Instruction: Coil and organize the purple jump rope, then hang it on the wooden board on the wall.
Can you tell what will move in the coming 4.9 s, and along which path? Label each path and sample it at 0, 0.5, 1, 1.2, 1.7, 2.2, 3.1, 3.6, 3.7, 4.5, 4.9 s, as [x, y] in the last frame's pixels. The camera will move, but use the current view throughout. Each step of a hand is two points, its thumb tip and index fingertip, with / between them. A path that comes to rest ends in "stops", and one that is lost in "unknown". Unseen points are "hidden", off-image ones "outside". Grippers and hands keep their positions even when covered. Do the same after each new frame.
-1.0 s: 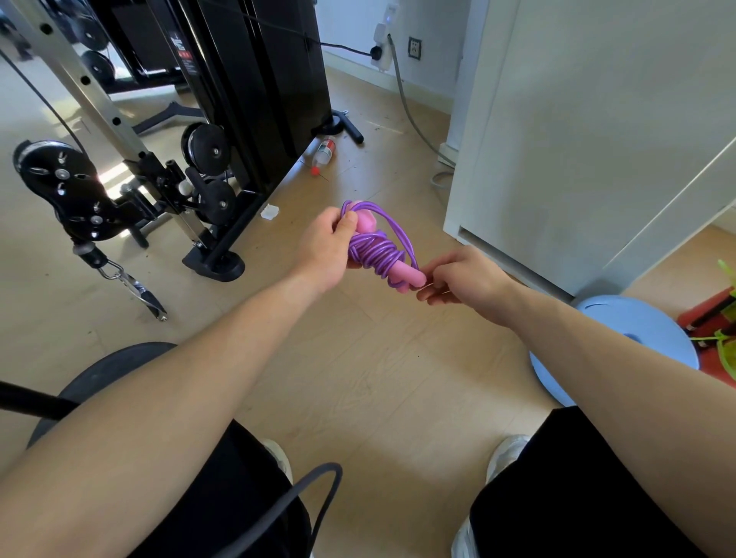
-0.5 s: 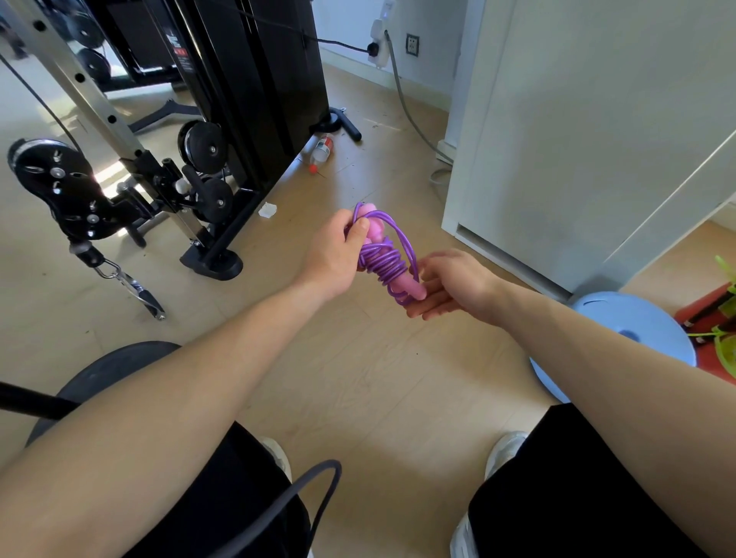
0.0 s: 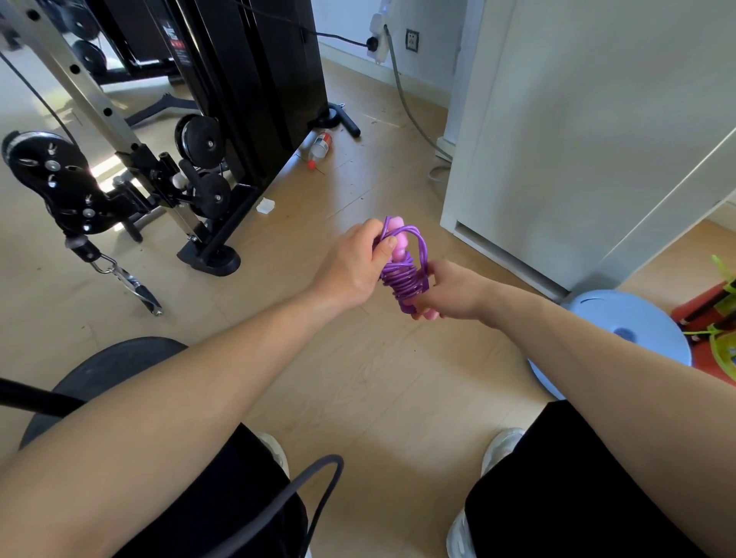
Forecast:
purple jump rope with pink handles: [403, 270] [408, 274] [410, 273] [408, 275] [415, 278] [412, 288] [416, 275] [424, 287] [425, 285] [423, 290] [410, 285]
left hand: [389, 239]/[391, 246] [400, 247]/[398, 256] [404, 275]/[405, 269] [388, 285]/[398, 250] [348, 263]/[363, 261] [348, 249]/[356, 245] [361, 230]/[354, 246] [376, 255]/[364, 266] [379, 249]/[366, 266] [358, 256]/[360, 270] [361, 224]/[357, 237]
right hand: [417, 303]/[413, 305] [405, 312]/[426, 290] [380, 293]/[437, 283] [395, 292]/[442, 282] [409, 293]/[447, 287] [413, 304]/[444, 298] [391, 286]/[407, 222] [404, 290]/[417, 280] [403, 290]/[404, 275] [413, 299]/[415, 292] [393, 287]/[394, 282]

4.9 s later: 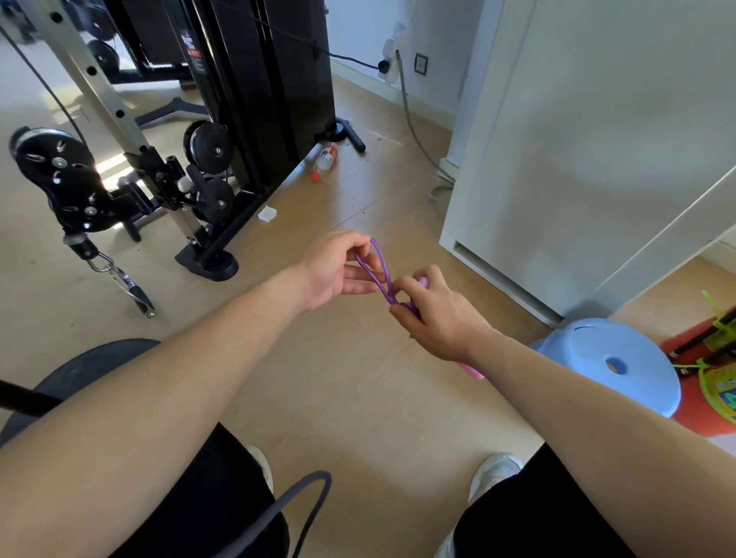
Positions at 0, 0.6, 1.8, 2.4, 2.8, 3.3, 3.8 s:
purple jump rope with pink handles: [411, 305] [379, 311] [402, 177] outside outside outside outside
left hand: [366, 241]/[361, 254] [397, 235]/[397, 250] [395, 158]/[391, 165] outside outside outside outside
right hand: [393, 305]/[394, 301] [391, 282]/[390, 294] [416, 157]/[413, 164] outside outside outside outside

